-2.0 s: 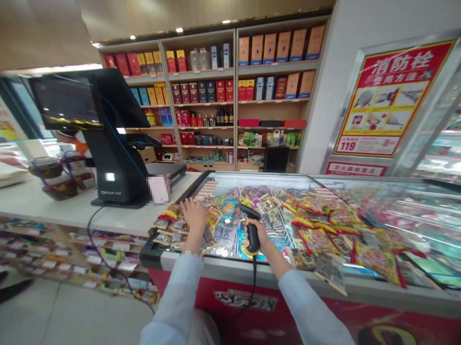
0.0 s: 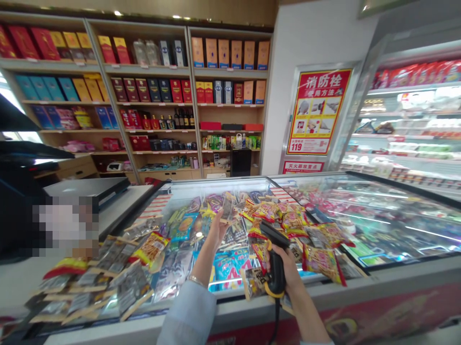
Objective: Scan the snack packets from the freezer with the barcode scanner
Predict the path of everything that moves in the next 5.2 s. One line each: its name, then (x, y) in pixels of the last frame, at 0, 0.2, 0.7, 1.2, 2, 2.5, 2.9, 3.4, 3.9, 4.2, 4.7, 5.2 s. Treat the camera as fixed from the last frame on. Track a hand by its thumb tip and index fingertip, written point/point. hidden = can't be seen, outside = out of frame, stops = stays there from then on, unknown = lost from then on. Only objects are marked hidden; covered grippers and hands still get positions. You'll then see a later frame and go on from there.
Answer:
black and yellow barcode scanner: (276, 254) (277, 255) (277, 256) (275, 256) (268, 254) (269, 254) (275, 251) (211, 256) (172, 267) (171, 271) (172, 270) (229, 244)
tan-edged clear snack packet: (227, 208) (224, 207) (216, 204) (219, 203) (218, 203) (218, 203) (215, 202) (141, 227) (108, 257) hidden hidden hidden
left hand: (224, 209)/(229, 207) (219, 208)/(226, 203) (211, 206)/(217, 199) (214, 207)/(219, 201) (211, 205)/(219, 199) (209, 206)/(217, 199) (206, 204)/(216, 197) (151, 228)/(150, 219) (122, 262)/(120, 250) (128, 267)/(125, 251) (129, 269)/(123, 252) (167, 239)/(161, 226)
right hand: (271, 243)/(271, 253) (271, 243)/(271, 254) (270, 245)/(271, 254) (269, 245)/(272, 253) (259, 244)/(265, 249) (261, 244)/(265, 251) (263, 243)/(266, 251) (202, 249)/(206, 255) (165, 258)/(169, 265) (162, 263)/(167, 270) (163, 264)/(168, 267) (221, 240)/(224, 240)

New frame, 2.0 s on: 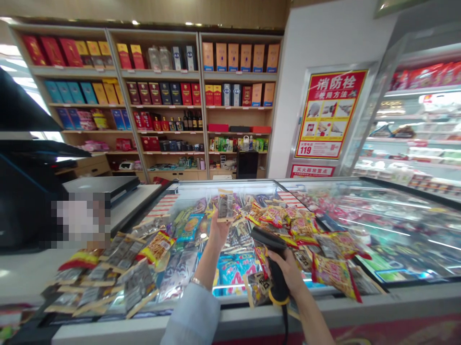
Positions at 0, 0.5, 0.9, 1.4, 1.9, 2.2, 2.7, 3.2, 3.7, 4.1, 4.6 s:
black and yellow barcode scanner: (275, 261) (276, 261) (283, 258) (216, 260) (178, 268) (176, 272) (177, 271) (235, 248) (285, 248) (287, 254) (286, 254)
tan-edged clear snack packet: (225, 205) (224, 205) (221, 204) (149, 225) (117, 253) hidden hidden hidden hidden hidden hidden
left hand: (217, 207)/(225, 201) (216, 208)/(224, 201) (213, 205)/(222, 199) (158, 227)/(158, 218) (130, 259)/(128, 247) (135, 264)/(133, 248) (135, 266)/(131, 249) (173, 239)/(168, 225) (235, 227)/(232, 214) (239, 223)/(239, 211) (238, 221)/(240, 216)
right hand: (266, 250)/(272, 256) (268, 250)/(272, 258) (271, 250)/(273, 258) (208, 251)/(211, 257) (171, 258)/(175, 265) (167, 263)/(173, 270) (169, 264)/(173, 267) (227, 243)/(230, 244) (279, 240)/(282, 245) (282, 243)/(284, 251) (280, 244)/(282, 250)

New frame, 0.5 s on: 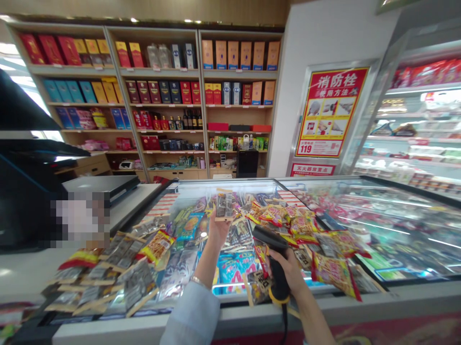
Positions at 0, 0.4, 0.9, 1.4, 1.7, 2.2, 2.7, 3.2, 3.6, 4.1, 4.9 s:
black and yellow barcode scanner: (276, 260) (282, 257) (216, 259) (177, 267) (175, 271) (177, 270) (234, 248) (285, 247) (287, 253) (286, 253) (247, 272)
tan-edged clear snack packet: (224, 204) (221, 203) (149, 225) (117, 253) hidden hidden hidden hidden hidden hidden hidden
tan-edged clear snack packet: hidden hidden hidden hidden hidden hidden hidden hidden (238, 219) (235, 217) (189, 223)
left hand: (215, 207)/(223, 200) (212, 205)/(222, 198) (158, 227)/(158, 218) (130, 258)/(128, 247) (135, 263)/(133, 247) (136, 265)/(131, 249) (173, 239)/(167, 225) (235, 226)/(232, 213) (239, 222)/(239, 210) (238, 220)/(240, 216) (194, 233)/(189, 226)
right hand: (267, 249)/(272, 257) (271, 249)/(273, 257) (208, 251)/(211, 257) (170, 257)/(175, 264) (167, 262)/(172, 269) (168, 263)/(173, 267) (227, 242)/(230, 243) (278, 239)/(282, 245) (282, 242)/(283, 250) (280, 243)/(282, 249) (239, 264)/(243, 266)

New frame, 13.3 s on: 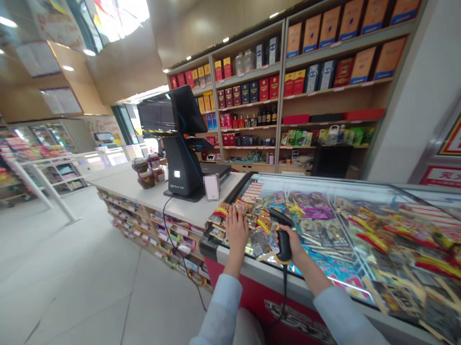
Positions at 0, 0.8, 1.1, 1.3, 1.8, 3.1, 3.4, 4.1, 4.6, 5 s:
black and yellow barcode scanner: (283, 234) (328, 242) (404, 252) (459, 269) outside outside outside (438, 275) (417, 276) (417, 277)
yellow and red snack packet: hidden hidden hidden hidden (380, 237) (372, 236) (366, 230) (315, 212) (322, 213) (322, 215)
left hand: (243, 218)/(240, 205) (253, 218)/(247, 205) (296, 218)/(289, 201) (339, 226)/(330, 207) (382, 240)/(371, 221) (388, 244)/(371, 229) (369, 240)/(358, 229) (321, 223)/(309, 204) (318, 227)/(319, 210) (318, 227)/(319, 210)
right hand: (277, 225)/(277, 232) (322, 232)/(322, 239) (395, 239)/(395, 248) (447, 252)/(448, 263) outside outside outside (423, 259)/(424, 270) (401, 259)/(401, 270) (402, 261)/(405, 276)

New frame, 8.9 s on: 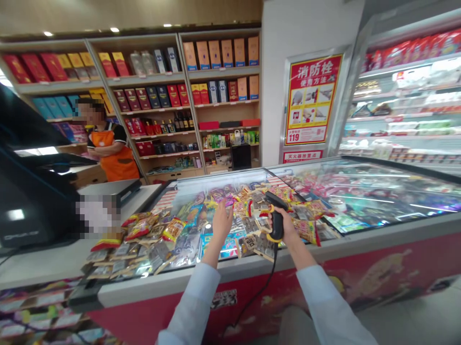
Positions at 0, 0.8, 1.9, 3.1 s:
black and yellow barcode scanner: (249, 217) (280, 218) (264, 217) (220, 219)
small clear snack packet: hidden (238, 212) (212, 204) (141, 212)
left hand: (230, 208)/(228, 200) (244, 215)/(240, 208) (217, 202)/(217, 195) (150, 209)/(135, 211)

